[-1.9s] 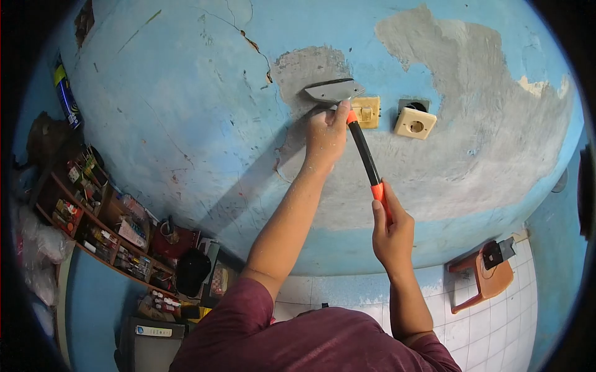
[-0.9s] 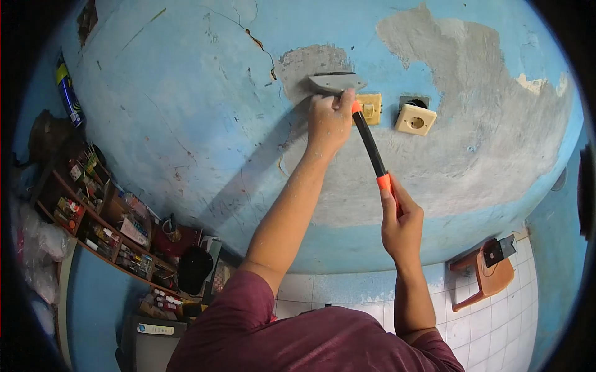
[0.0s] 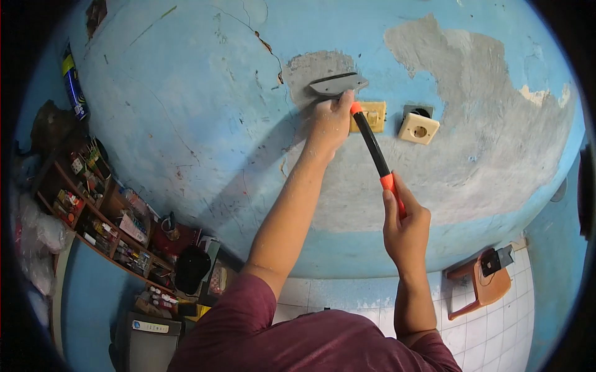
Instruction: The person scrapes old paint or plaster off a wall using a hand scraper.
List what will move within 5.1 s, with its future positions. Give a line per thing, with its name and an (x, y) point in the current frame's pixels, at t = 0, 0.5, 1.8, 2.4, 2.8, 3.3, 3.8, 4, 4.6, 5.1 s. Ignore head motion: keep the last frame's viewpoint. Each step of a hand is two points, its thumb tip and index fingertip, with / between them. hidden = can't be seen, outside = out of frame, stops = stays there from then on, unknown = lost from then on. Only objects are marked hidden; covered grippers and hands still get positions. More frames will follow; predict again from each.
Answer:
long scraper with orange and black handle: (369, 138) (365, 134) (358, 135) (363, 134) (366, 123) (369, 132) (368, 137) (369, 123) (371, 130) (368, 138)
left hand: (351, 87)/(352, 103) (347, 87)/(356, 106) (341, 81)/(354, 103) (346, 83)/(358, 103) (344, 78)/(358, 99) (349, 82)/(359, 105) (348, 84)/(359, 106) (344, 75)/(356, 97) (350, 84)/(359, 107) (349, 85)/(358, 107)
right hand: (391, 190)/(397, 173) (385, 196)/(389, 176) (373, 191)/(379, 174) (381, 190)/(386, 175) (384, 185)/(390, 169) (388, 189)/(393, 174) (386, 191)/(392, 177) (386, 184)/(390, 170) (387, 191)/(392, 178) (384, 191)/(391, 178)

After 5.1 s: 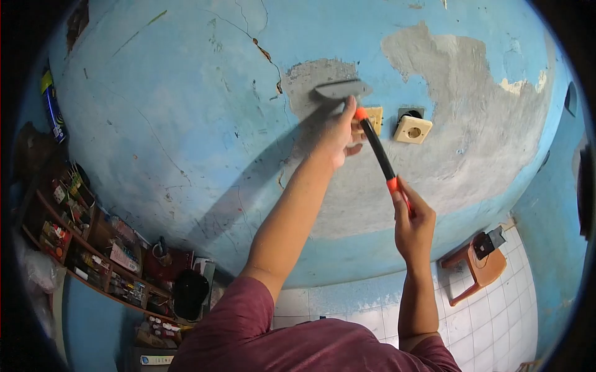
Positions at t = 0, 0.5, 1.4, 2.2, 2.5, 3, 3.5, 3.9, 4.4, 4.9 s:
long scraper with orange and black handle: (375, 143) (374, 153) (369, 161) (381, 168) (380, 165) (375, 163) (348, 173) (344, 169) stops
left hand: (353, 93)/(361, 114) (353, 109)/(362, 128) (358, 119)/(361, 133) (381, 134)/(381, 146) (380, 132)/(385, 144) (373, 130)/(378, 145) (345, 140)/(349, 155) (342, 137)/(345, 152) (344, 136)/(347, 152) (340, 136)/(352, 146)
right hand: (396, 193)/(399, 179) (396, 205)/(398, 191) (384, 211)/(384, 196) (384, 215)/(374, 205) (388, 210)/(375, 203) (386, 211)/(370, 204) (355, 226)/(357, 208) (347, 224)/(351, 208) (345, 226)/(355, 210) (339, 226)/(352, 209)

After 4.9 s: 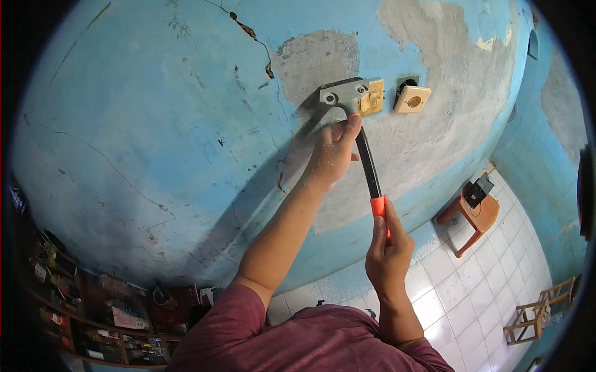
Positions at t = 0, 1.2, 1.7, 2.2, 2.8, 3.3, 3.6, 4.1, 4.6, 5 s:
long scraper with orange and black handle: (366, 157) (368, 153) (366, 157) (366, 155) (370, 148) (378, 139) (377, 147) (380, 145) (382, 143) (385, 147)
left hand: (355, 118)/(360, 127) (357, 112)/(367, 127) (356, 113)/(366, 124) (358, 111)/(368, 124) (358, 105)/(369, 118) (366, 97)/(376, 112) (365, 105)/(374, 118) (368, 103)/(376, 119) (368, 102)/(374, 111) (374, 102)/(378, 112)
right hand: (378, 220)/(387, 198) (381, 214)/(388, 195) (381, 216)/(387, 199) (382, 213)/(389, 195) (383, 209)/(389, 192) (389, 203)/(395, 186) (391, 209)/(396, 192) (394, 205)/(399, 188) (395, 201)/(401, 185) (402, 202)/(407, 184)

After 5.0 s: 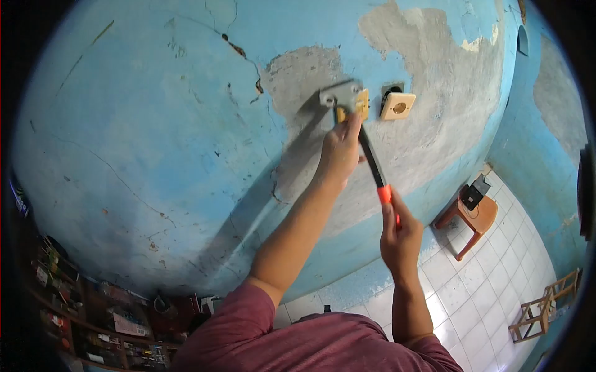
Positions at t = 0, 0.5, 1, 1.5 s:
long scraper with orange and black handle: (369, 153) (373, 155) (390, 147) (378, 145)
left hand: (356, 111)/(363, 120) (357, 116)/(366, 127) (378, 114)/(385, 123) (360, 114)/(372, 120)
right hand: (387, 203)/(392, 186) (396, 208)/(395, 189) (412, 198)/(415, 178) (403, 195)/(402, 177)

